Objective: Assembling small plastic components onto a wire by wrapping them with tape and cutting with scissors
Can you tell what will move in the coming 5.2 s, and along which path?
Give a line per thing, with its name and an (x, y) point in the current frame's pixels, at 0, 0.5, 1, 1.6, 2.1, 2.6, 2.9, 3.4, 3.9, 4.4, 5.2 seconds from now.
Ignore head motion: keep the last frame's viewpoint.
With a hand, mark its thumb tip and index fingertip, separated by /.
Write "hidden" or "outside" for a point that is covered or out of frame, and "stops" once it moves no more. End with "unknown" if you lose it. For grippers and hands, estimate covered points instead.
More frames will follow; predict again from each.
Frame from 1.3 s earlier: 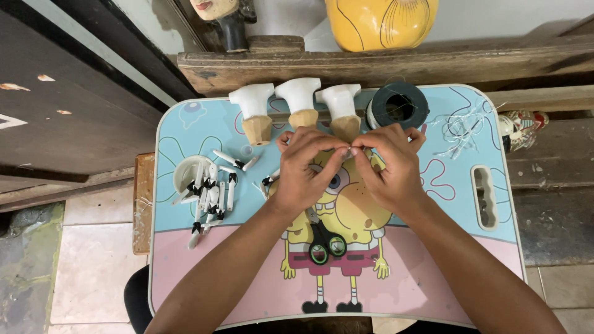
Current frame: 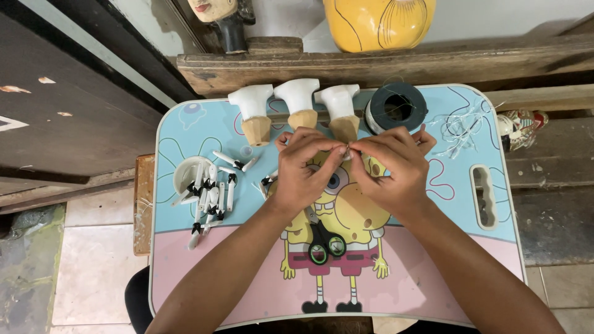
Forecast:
left hand: (343, 147)/(343, 149) (345, 148)/(349, 145) (344, 149)/(343, 142) (353, 157)/(348, 138) (349, 154)/(348, 148) (344, 150)/(345, 147) (342, 146)/(343, 142) (341, 148)/(342, 144) (339, 147)/(342, 142) (341, 149)/(344, 145) (338, 146)/(339, 141)
right hand: (352, 145)/(348, 148) (352, 145)/(354, 148) (358, 143)/(355, 145) (358, 142)/(354, 141) (355, 146)/(351, 146) (349, 158)/(351, 137) (348, 155)/(353, 143) (346, 155)/(352, 143) (347, 157)/(350, 141) (356, 147)/(354, 146) (358, 158)/(357, 141)

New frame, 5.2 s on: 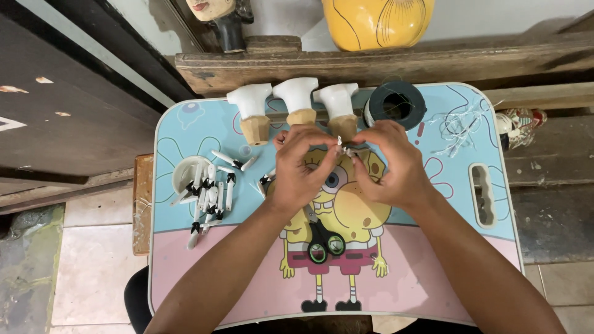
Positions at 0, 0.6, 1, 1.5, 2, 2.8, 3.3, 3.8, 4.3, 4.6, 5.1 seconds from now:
black and green scissors: (320, 236) (320, 236) (320, 236) (320, 236) (320, 236) (320, 236) (345, 207) (353, 205) (386, 186) (396, 174) (393, 163)
white jointed piece with black tape: (346, 150) (345, 158) (332, 157) (322, 160) (321, 161) (317, 155) stops
white string: (340, 141) (352, 155) (352, 150) (356, 146) (355, 147) (351, 140) (352, 138) stops
left hand: (337, 145)/(338, 140) (358, 165)/(334, 114) (350, 155)/(346, 146) (339, 151)/(339, 145) (347, 153)/(347, 147) (338, 145)/(337, 142) (336, 143)/(335, 140) (337, 144)/(336, 141) (335, 143)/(333, 145) stops
right hand: (357, 157)/(356, 140) (355, 152)/(356, 152) (362, 147)/(362, 148) (371, 141)/(372, 141) (366, 141)/(367, 142) (315, 238)/(336, 215) (346, 222)/(357, 210) (367, 216)/(355, 199) (391, 199)/(374, 192) (426, 192)/(407, 186) (413, 165)/(383, 158)

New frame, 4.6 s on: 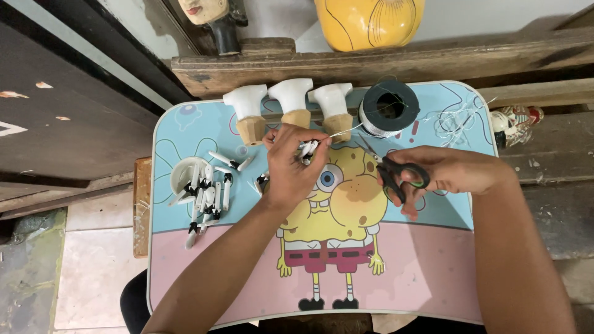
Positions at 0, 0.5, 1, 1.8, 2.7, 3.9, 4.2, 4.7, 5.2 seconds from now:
black and green scissors: (390, 170) (387, 160) (385, 156) (387, 162) (350, 178) stops
white jointed piece with black tape: (308, 149) (307, 149) (308, 149) (304, 149) (319, 152) (331, 161) (338, 160) (326, 157) (329, 159)
white string: (344, 132) (344, 131) (342, 133) (339, 128) (348, 136) (367, 135) (358, 132) (361, 136) (367, 143)
left hand: (328, 139)/(325, 142) (327, 138)/(325, 142) (328, 139)/(324, 140) (319, 138)/(318, 139) (333, 144)/(331, 142) (344, 159)/(340, 154) (336, 152)/(334, 152) (332, 149)/(333, 148) (337, 155)/(335, 154)
right hand: (419, 187)/(401, 182) (406, 160)/(377, 155) (395, 159)/(374, 170) (401, 168)/(377, 179) (365, 183)/(377, 191) (350, 145)/(354, 147) (339, 152)/(342, 143) (341, 151)/(341, 149) (344, 153)/(340, 149)

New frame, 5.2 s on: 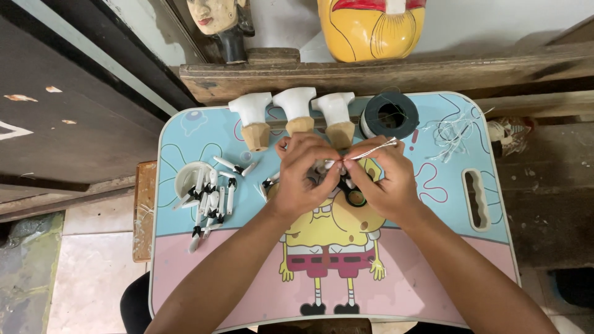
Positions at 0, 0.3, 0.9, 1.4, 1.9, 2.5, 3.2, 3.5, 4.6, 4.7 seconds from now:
white jointed piece with black tape: (333, 166) (334, 166) (337, 165) (347, 160) (339, 165) (338, 167) (343, 156) (343, 157) (343, 176) (343, 175)
white string: (370, 150) (364, 153) (357, 159) (367, 148) (354, 156) (345, 163) (343, 163) (343, 162) (327, 169) (329, 169)
left hand: (341, 162)/(339, 161) (332, 158)/(335, 158) (326, 161)/(334, 165) (337, 160)/(332, 158) (341, 161)/(334, 153) (350, 168)/(348, 156) (341, 161)/(338, 158) (341, 162)/(337, 160) (337, 167)/(324, 162) (337, 165)/(323, 162)

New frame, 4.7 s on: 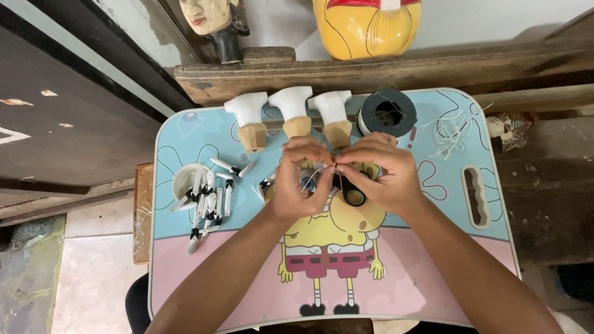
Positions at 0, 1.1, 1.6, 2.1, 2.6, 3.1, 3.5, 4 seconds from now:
white jointed piece with black tape: (339, 173) (343, 173) (347, 183) (349, 177) (352, 179) (352, 178) (353, 177) (363, 158)
white string: (324, 168) (327, 160) (336, 158) (339, 157) (347, 157) (350, 153) (344, 156) (351, 146)
right hand: (338, 165)/(338, 161) (341, 161)/(346, 155) (347, 161)/(353, 136) (343, 165)/(350, 135) (355, 155)/(351, 143) (362, 147)/(355, 144) (349, 150)/(348, 148) (369, 132)/(365, 134)

